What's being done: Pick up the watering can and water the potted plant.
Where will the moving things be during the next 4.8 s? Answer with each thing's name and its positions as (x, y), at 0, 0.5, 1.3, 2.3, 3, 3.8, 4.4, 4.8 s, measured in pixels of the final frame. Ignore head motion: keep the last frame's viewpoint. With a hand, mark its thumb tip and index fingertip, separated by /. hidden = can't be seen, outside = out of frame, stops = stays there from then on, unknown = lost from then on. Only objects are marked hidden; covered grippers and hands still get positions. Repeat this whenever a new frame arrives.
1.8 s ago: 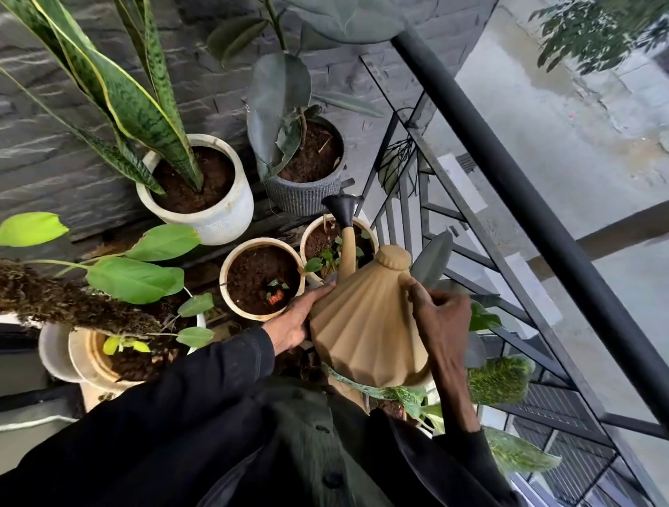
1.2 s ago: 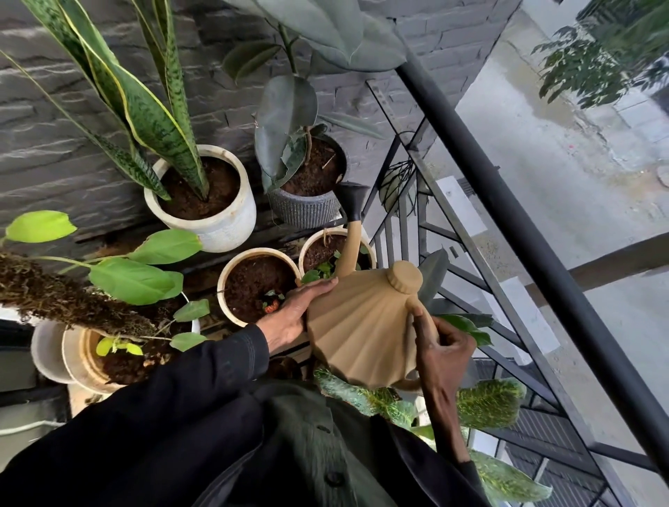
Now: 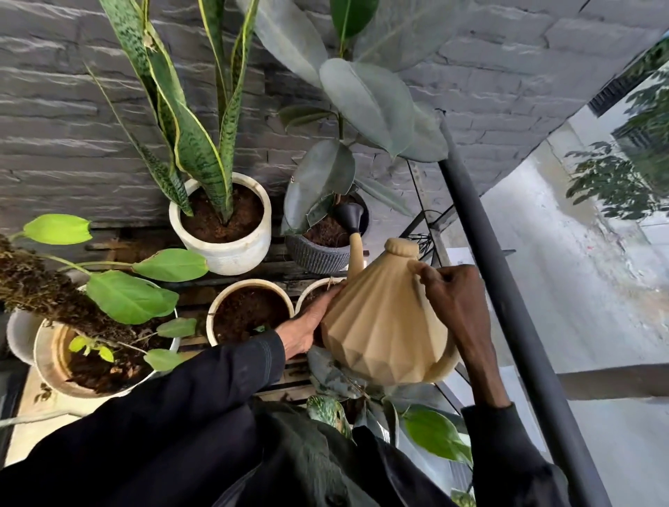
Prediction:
tan watering can with black nozzle: (385, 316) (389, 302) (391, 297) (377, 309) (364, 307) (272, 304) (266, 283) (266, 282)
left hand: (346, 282)/(352, 305) (346, 272)/(357, 295) (346, 270)/(356, 295) (352, 274)/(349, 272) (337, 272)/(329, 262) (226, 286)/(241, 298) (213, 273)/(231, 285) (214, 274)/(227, 284)
right hand: (421, 263)/(437, 298) (422, 242)/(437, 269) (421, 239)/(436, 265) (426, 291)/(432, 323) (419, 292)/(425, 332) (282, 246)/(315, 278) (269, 215)/(295, 237) (273, 215)/(292, 235)

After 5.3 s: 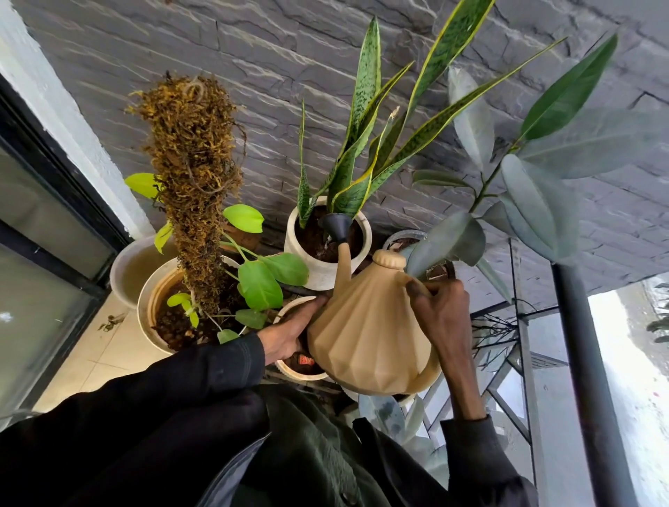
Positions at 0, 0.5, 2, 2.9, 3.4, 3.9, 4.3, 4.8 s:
tan watering can with black nozzle: (372, 325) (361, 337) (353, 421) (350, 432) (351, 430) (352, 434) (354, 435) (350, 426)
left hand: (325, 296)/(332, 306) (328, 299)/(325, 308) (318, 383)/(314, 395) (309, 400)/(308, 412) (308, 399)/(309, 410) (317, 398)/(315, 405) (324, 398)/(322, 390) (321, 402)/(311, 374)
right hand: (407, 283)/(425, 314) (408, 319)/(421, 355) (394, 381)/(404, 419) (390, 385)/(398, 415) (393, 394)/(399, 415) (396, 405)/(404, 446) (411, 429)/(403, 449) unknown

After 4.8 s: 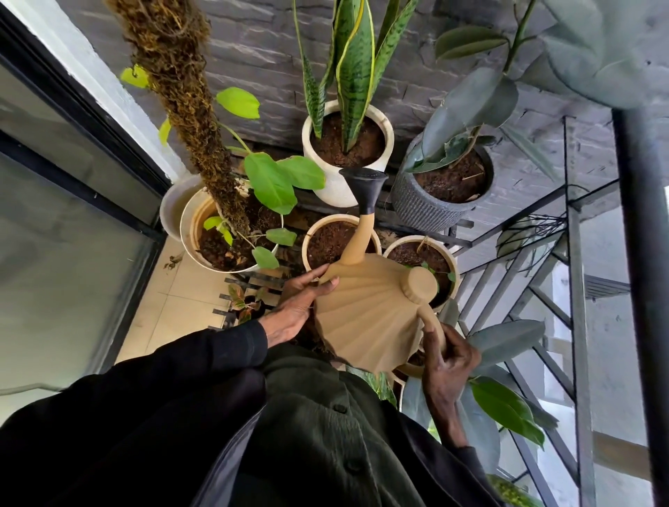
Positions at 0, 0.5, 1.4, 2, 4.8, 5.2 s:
tan watering can with black nozzle: (371, 309) (316, 327) (242, 331) (241, 328) (259, 389) hidden
left hand: (339, 286)/(332, 268) (288, 300)/(285, 284) (203, 315)/(214, 326) (201, 311)/(213, 324) (235, 370)/(225, 375) unknown

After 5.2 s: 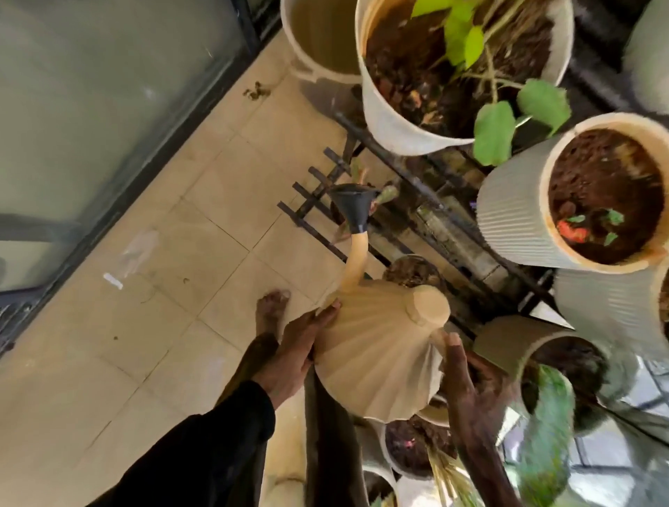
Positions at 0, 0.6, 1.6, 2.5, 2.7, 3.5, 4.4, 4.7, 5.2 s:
tan watering can with black nozzle: hidden hidden (359, 310) (359, 317) (357, 319) (361, 321) (401, 390) (414, 406) (421, 407)

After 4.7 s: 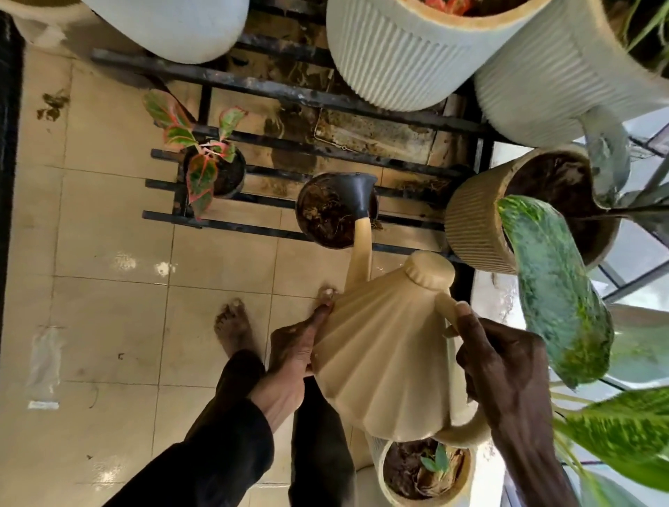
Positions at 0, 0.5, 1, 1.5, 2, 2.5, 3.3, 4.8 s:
tan watering can with black nozzle: (385, 350) (392, 347) (380, 351) (370, 363) (359, 378) (346, 386) (322, 412) outside
left hand: (330, 300)/(322, 319) (335, 305)/(326, 321) (321, 299)/(314, 323) (315, 299)/(305, 317) (318, 309)/(302, 321) (309, 320)/(298, 315) (317, 332)/(301, 324) outside
right hand: (462, 303)/(444, 337) (467, 299)/(451, 338) (459, 305)/(447, 345) (464, 324)/(445, 367) (457, 367)/(425, 406) (429, 446)/(397, 451) (398, 505)/outside outside

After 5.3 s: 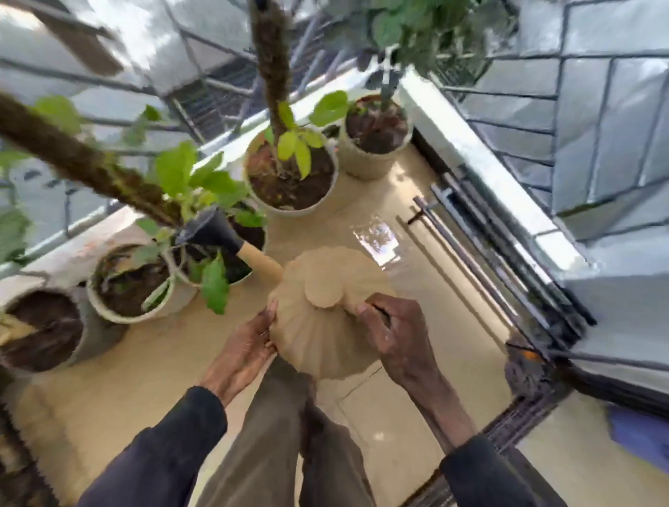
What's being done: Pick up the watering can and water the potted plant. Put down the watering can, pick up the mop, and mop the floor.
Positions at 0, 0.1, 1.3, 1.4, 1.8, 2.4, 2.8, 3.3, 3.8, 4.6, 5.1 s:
tan watering can with black nozzle: (328, 308) (356, 300) (522, 268) (526, 265) (517, 257) stops
string mop with gray and orange handle: (606, 361) (606, 361) (606, 361) (606, 361) (606, 361) (606, 361) (606, 361) (606, 361) (606, 361) outside outside
left hand: (276, 310)/(289, 306) (307, 295)/(321, 292) (514, 249)/(504, 248) (518, 245)/(507, 245) (514, 242)/(503, 240) (521, 244)/(503, 239) (582, 238)/(564, 243) outside outside outside outside
right hand: (362, 303)/(369, 328) (396, 293)/(394, 315) (588, 268)/(586, 286) (595, 255)/(591, 276) (574, 254)/(562, 259) (562, 264)/(554, 267) (609, 268)/(593, 272) outside outside outside unknown

